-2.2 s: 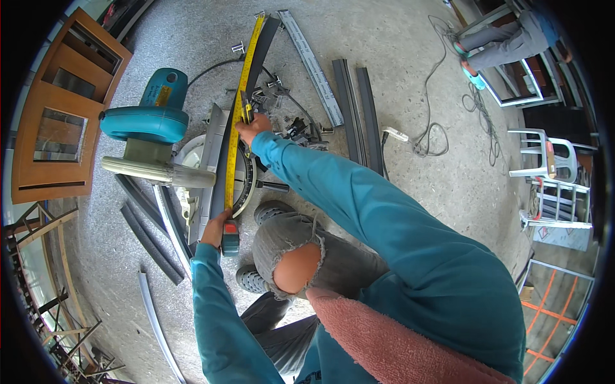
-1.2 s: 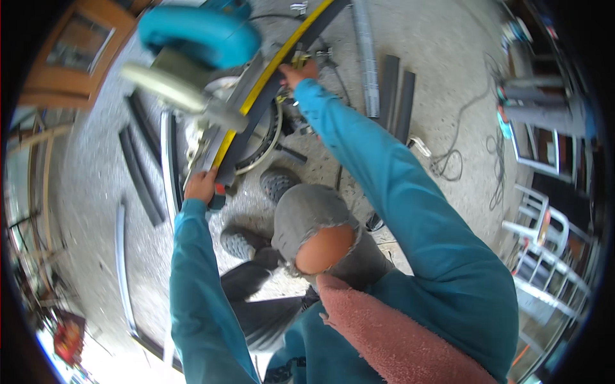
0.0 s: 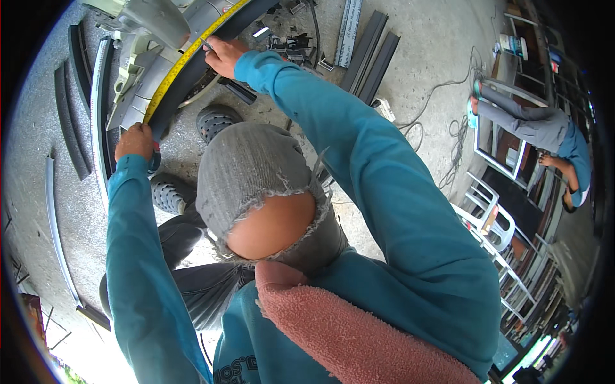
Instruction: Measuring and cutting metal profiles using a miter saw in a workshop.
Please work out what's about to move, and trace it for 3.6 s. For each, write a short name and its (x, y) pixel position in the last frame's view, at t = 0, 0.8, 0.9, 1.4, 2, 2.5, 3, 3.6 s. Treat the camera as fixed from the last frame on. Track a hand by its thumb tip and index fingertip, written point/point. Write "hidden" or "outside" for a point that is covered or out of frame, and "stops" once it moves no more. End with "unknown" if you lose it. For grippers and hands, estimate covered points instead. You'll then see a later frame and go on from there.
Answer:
teal tape measure with yellow blade: (154, 158) (165, 160) stops
yellow and black utility knife: (208, 47) (215, 56) (216, 56) (220, 54) (221, 55) (215, 58) stops
right hand: (206, 55)/(207, 46) (217, 68)/(217, 56) (218, 67)/(219, 55) (217, 64)/(220, 54) (222, 66)/(223, 56) (218, 65)/(216, 55) stops

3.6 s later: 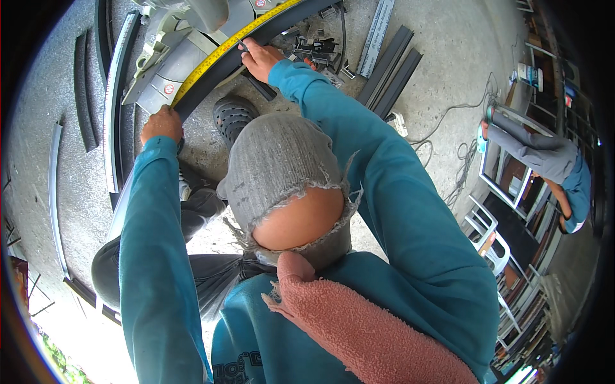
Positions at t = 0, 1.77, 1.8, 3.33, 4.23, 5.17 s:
teal tape measure with yellow blade: (180, 143) (178, 144) (179, 143) (193, 154) stops
yellow and black utility knife: (242, 48) (257, 56) (260, 56) (265, 67) (294, 95) (294, 95)
long dark gray metal profile: (183, 108) (184, 109) (186, 107) (160, 128) (162, 121) (146, 111)
left hand: (171, 109)/(167, 113) (172, 112)/(168, 113) (171, 112)/(167, 113) (171, 130)/(145, 125) (170, 124)/(153, 128) (155, 112)/(136, 111)
right hand: (243, 56)/(243, 45) (251, 65)/(245, 39) (253, 66)/(249, 38) (263, 78)/(260, 46) (265, 35)/(260, 8) (257, 61)/(246, 27)

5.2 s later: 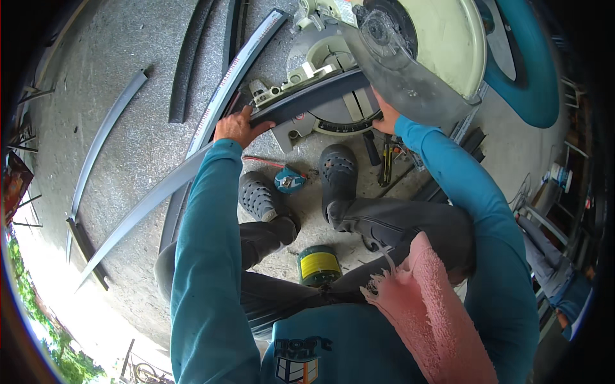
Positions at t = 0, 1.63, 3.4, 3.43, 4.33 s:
long dark gray metal profile: (259, 118) (270, 116) (272, 108) stops
teal and cream Makita miter saw: (432, 43) (432, 43) (430, 37) (434, 37) (411, 71)
left hand: (274, 126)/(248, 112) (267, 133)/(265, 93) (283, 106)/(265, 90) (284, 106)/(267, 90) (278, 109)/(267, 86)

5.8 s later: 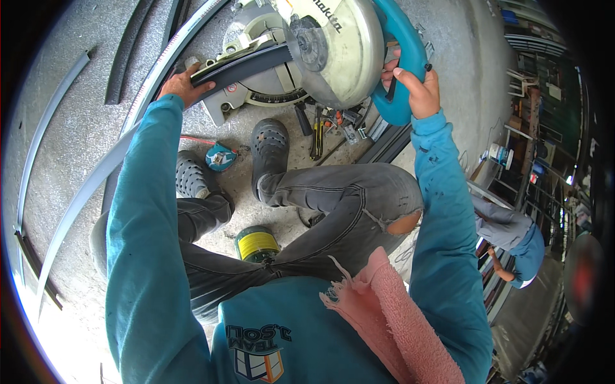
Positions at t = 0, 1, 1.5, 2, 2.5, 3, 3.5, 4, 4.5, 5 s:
teal and cream Makita miter saw: (344, 48) (343, 49) (363, 35) (345, 46) (341, 49) (341, 49) (342, 49) (345, 46) (345, 31) (350, 41)
right hand: (397, 69)/(393, 53) (395, 72)/(391, 56) (451, 24)/(419, 19) (401, 55)/(396, 49) (397, 61)/(392, 55) (396, 61)/(392, 55) (395, 62)/(392, 57) (401, 57)/(395, 51) (375, 66)/(381, 57) (373, 77)/(380, 63)

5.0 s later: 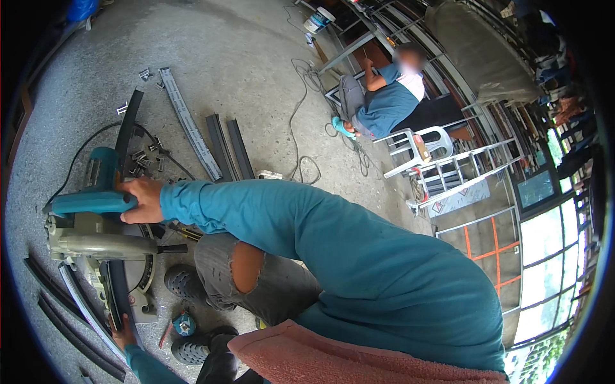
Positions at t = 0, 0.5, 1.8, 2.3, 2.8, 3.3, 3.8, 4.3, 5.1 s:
long dark gray metal profile: (123, 309) (122, 309) (119, 308) (123, 312) (125, 328) (122, 307) (122, 318) (136, 330) outside
shorter dark gray metal profile: hidden hidden hidden hidden hidden (146, 169) (180, 139) (211, 123) (117, 369)
teal and cream Makita miter saw: (99, 227) (104, 227) (104, 228) (80, 232) (65, 226) stops
left hand: (123, 316)/(109, 314) (122, 316)/(109, 314) (122, 315)/(108, 313) (127, 311)/(111, 311) (127, 302)/(110, 302) (128, 317)/(110, 317) (127, 319)/(107, 323) (141, 331)/(126, 337) (163, 383)/outside
right hand: (127, 220)/(120, 201) (132, 223)/(127, 207) (146, 226)/(143, 214) (42, 175)/(58, 172) (142, 169)/(139, 175) (150, 200)/(152, 203) (213, 186)/(210, 181) (245, 170)/(239, 160) (152, 280)/(127, 281)

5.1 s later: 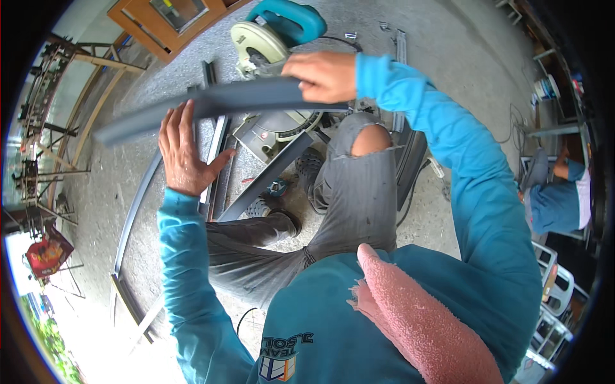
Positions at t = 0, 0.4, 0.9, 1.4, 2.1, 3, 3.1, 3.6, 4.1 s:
long dark gray metal profile: (235, 208) (235, 208) (246, 198) (253, 196) stops
shorter dark gray metal profile: (226, 99) (214, 174) (242, 150) (242, 148) (242, 145) (242, 142) (242, 143) (242, 143) hidden
teal and cream Makita miter saw: (269, 36) (269, 36) (269, 36) (269, 36) (283, 63) (286, 73) (286, 75) (289, 77) (291, 80)
left hand: (228, 152)/(197, 103) (222, 187)/(213, 165) (256, 154)/(240, 150) (257, 142)/(238, 134) (258, 139)/(242, 130) stops
right hand: (309, 87)/(294, 77) (266, 148)/(252, 142) (301, 182)/(276, 165) outside (312, 16)/(310, 34) (315, 52)/(320, 56) (316, 55)/(321, 58) unknown

